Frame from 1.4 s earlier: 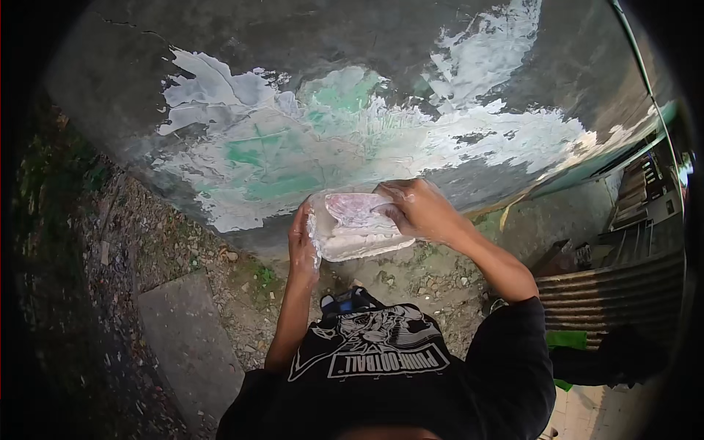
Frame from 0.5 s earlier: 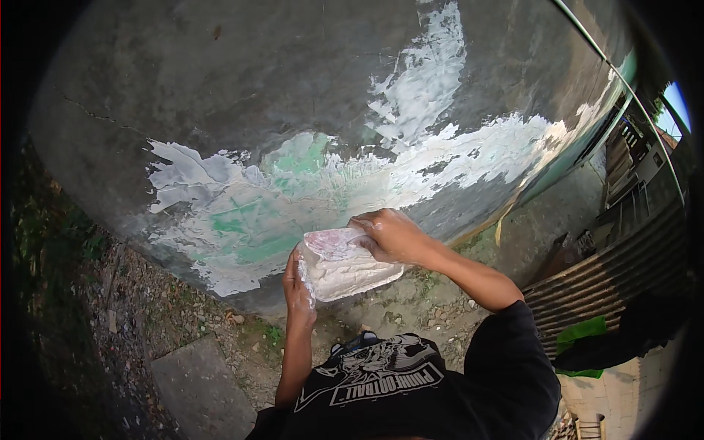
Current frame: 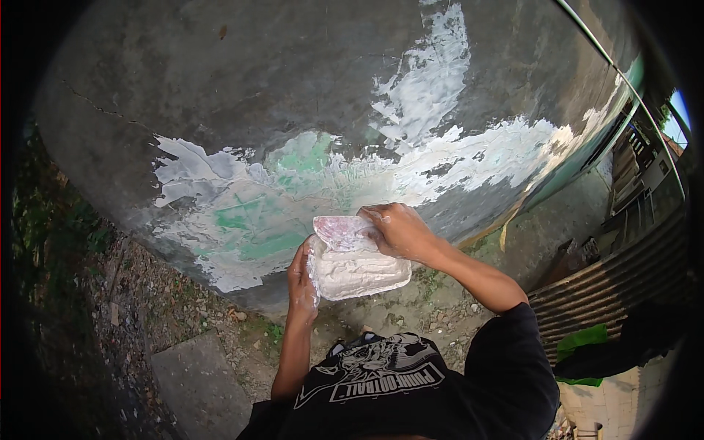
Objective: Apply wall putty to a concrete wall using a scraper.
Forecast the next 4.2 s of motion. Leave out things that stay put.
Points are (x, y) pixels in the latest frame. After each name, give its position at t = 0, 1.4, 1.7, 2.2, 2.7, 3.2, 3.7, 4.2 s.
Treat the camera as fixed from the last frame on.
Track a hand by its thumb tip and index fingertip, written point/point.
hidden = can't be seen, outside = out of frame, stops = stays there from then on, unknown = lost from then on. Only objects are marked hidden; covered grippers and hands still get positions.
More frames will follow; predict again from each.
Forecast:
pink plastic putty scraper: (345, 234) (364, 74) (388, 14) (371, 32) (367, 73) (361, 12) (365, 81) (382, 24)
white rectangular putty tray: (360, 265) (348, 266) (349, 264) (347, 265) (348, 268) (352, 268) (345, 270) (342, 271)
left hand: (306, 249)/(319, 236) (298, 258)/(310, 248) (299, 256)/(311, 248) (299, 255)/(310, 246) (301, 256)/(313, 248) (304, 256)/(316, 247) (297, 259)/(308, 251) (293, 261)/(306, 252)
right hand: (371, 232)/(360, 213) (393, 71)/(385, 58) (418, 23)/(416, 11) (399, 32)/(395, 16) (391, 64)/(382, 48) (388, 5)/outside (396, 74)/(387, 63) (410, 29)/(412, 17)

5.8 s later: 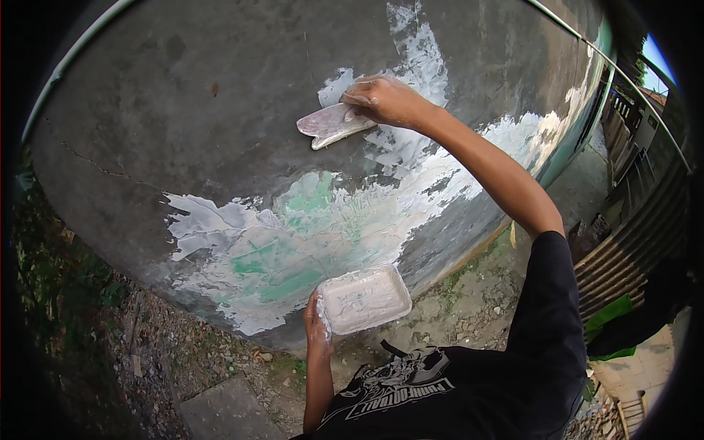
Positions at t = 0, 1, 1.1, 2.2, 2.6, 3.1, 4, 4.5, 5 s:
pink plastic putty scraper: (333, 124) (349, 54) (349, 51) (330, 87) (335, 76) (338, 122) (356, 103) (364, 114) (366, 135)
white rectangular putty tray: (364, 299) (367, 299) (367, 300) (367, 303) (363, 304) (362, 308) (355, 313) stops
left hand: (317, 296)/(325, 286) (322, 296)/(329, 286) (322, 297)/(330, 287) (320, 302)/(327, 291) (317, 302)/(323, 292) (319, 308)/(322, 298) (310, 313)/(317, 304) stops
right hand: (358, 112)/(352, 101) (370, 53)/(368, 38) (373, 51)/(371, 35) (351, 73)/(348, 62) (370, 76)/(372, 69) (351, 135)/(352, 134) (373, 125)/(370, 118) (381, 136)/(378, 130) (389, 150)/(386, 143)

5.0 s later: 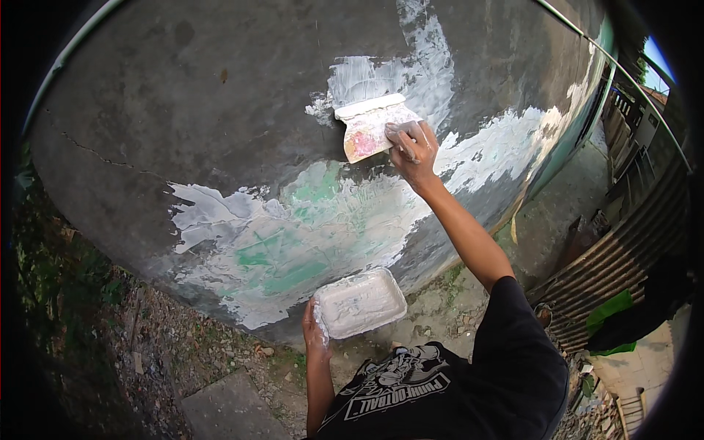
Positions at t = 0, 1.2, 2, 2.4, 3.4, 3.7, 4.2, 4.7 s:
pink plastic putty scraper: (374, 125) (327, 123) (328, 125) (362, 35) outside outside outside outside
white rectangular putty tray: (360, 302) (365, 305) (363, 304) (363, 302) (372, 298) (369, 299) (372, 300) (375, 297)
left hand: (314, 302)/(322, 294) (322, 304)/(328, 295) (323, 305)/(324, 294) (318, 302)/(325, 294) (330, 298)/(333, 289) (328, 302)/(330, 293) (332, 304)/(334, 296) (334, 300)/(336, 291)
right hand: (397, 141)/(394, 133) (358, 112)/(346, 102) (357, 113)/(348, 103) (389, 43)/(392, 28) (459, 2)/outside (447, 1)/outside outside (469, 3)/(480, 11)

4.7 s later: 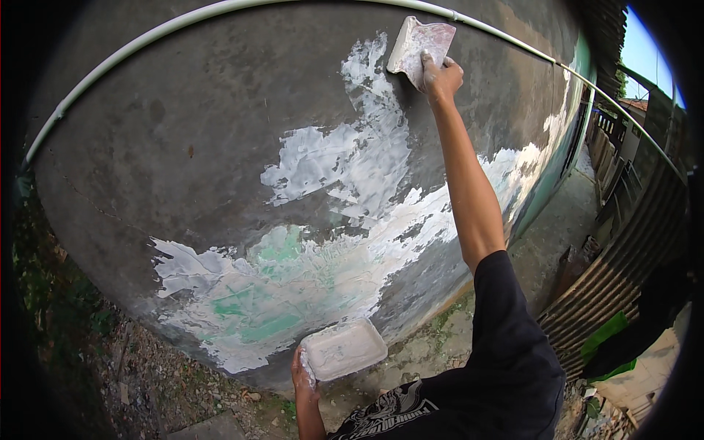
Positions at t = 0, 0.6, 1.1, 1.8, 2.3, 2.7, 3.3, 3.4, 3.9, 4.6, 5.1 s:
pink plastic putty scraper: (420, 49) (412, 48) (396, 43) (410, 41) (401, 40) (412, 52) (437, 62) (428, 56) (410, 67) (396, 64) (351, 200)
right hand: (424, 54)/(438, 60) (416, 54)/(431, 60) (400, 49)/(412, 56) (413, 48)/(427, 56) (406, 45)/(413, 54) (416, 59)/(419, 62) (439, 68)/(450, 71) (430, 65)/(440, 66) (413, 75)/(428, 79) (406, 75)/(422, 79) (372, 209)/(381, 200)

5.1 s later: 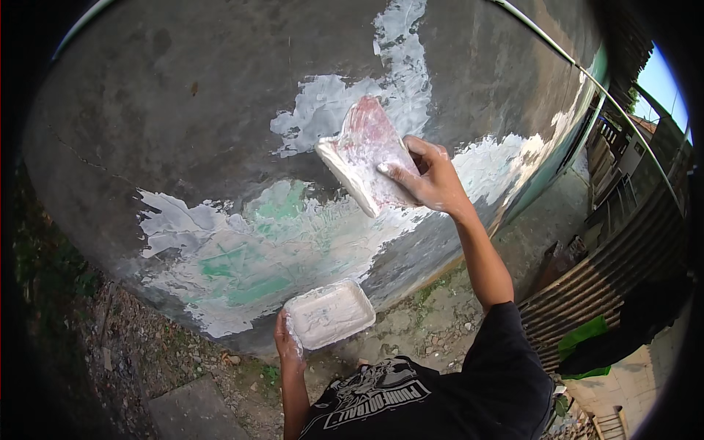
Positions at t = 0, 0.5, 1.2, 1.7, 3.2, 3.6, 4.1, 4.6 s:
pink plastic putty scraper: (368, 156) (328, 301) (317, 302) (327, 307) (415, 6) (465, 21) (460, 19) (428, 6)
white rectangular putty tray: (329, 313) (332, 310) (336, 318) (334, 313) (358, 264) (347, 280) (340, 290) (334, 292)
left hand: (287, 315)/(291, 305) (282, 310)/(287, 298) (287, 314)/(297, 304) (285, 308)/(292, 299) (303, 258)/(311, 247) (297, 277)/(303, 266) (291, 287)/(297, 277) (287, 289)/(292, 279)
right hand: (391, 169)/(399, 161) (358, 291)/(350, 281) (344, 296)/(338, 285) (349, 301)/(345, 286) (425, 16)/(431, 21) (467, 28)/(476, 34) (466, 27)/(475, 34) (440, 16)/(453, 20)

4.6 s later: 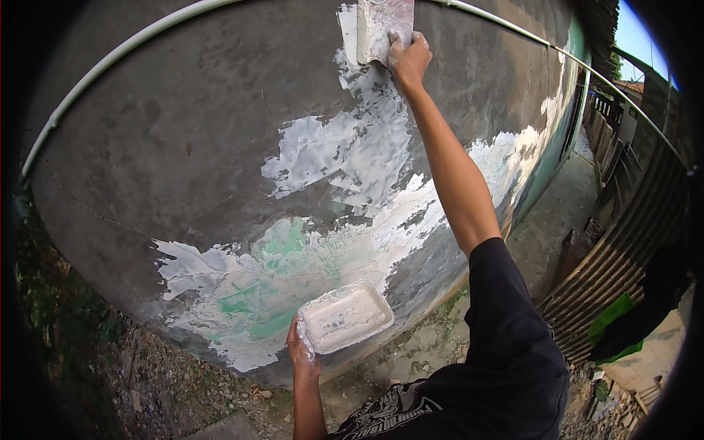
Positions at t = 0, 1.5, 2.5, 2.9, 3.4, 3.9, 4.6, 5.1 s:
pink plastic putty scraper: (385, 29) (405, 43) (414, 61) (355, 71) (406, 74) (420, 86) (421, 83) (412, 84)
left hand: (300, 319)/(305, 310) (298, 322)/(304, 314) (300, 324)/(306, 315) (302, 328)/(309, 318) (296, 334)/(302, 324) (300, 330)/(305, 321) (304, 328)/(309, 319) (298, 331)/(302, 322)
right hand: (397, 36)/(411, 36) (417, 52)/(427, 56) (416, 68)/(427, 69) (374, 79)/(384, 79) (417, 84)/(426, 88) (424, 96)/(433, 101) (423, 94)/(432, 98) (418, 94)/(427, 96)

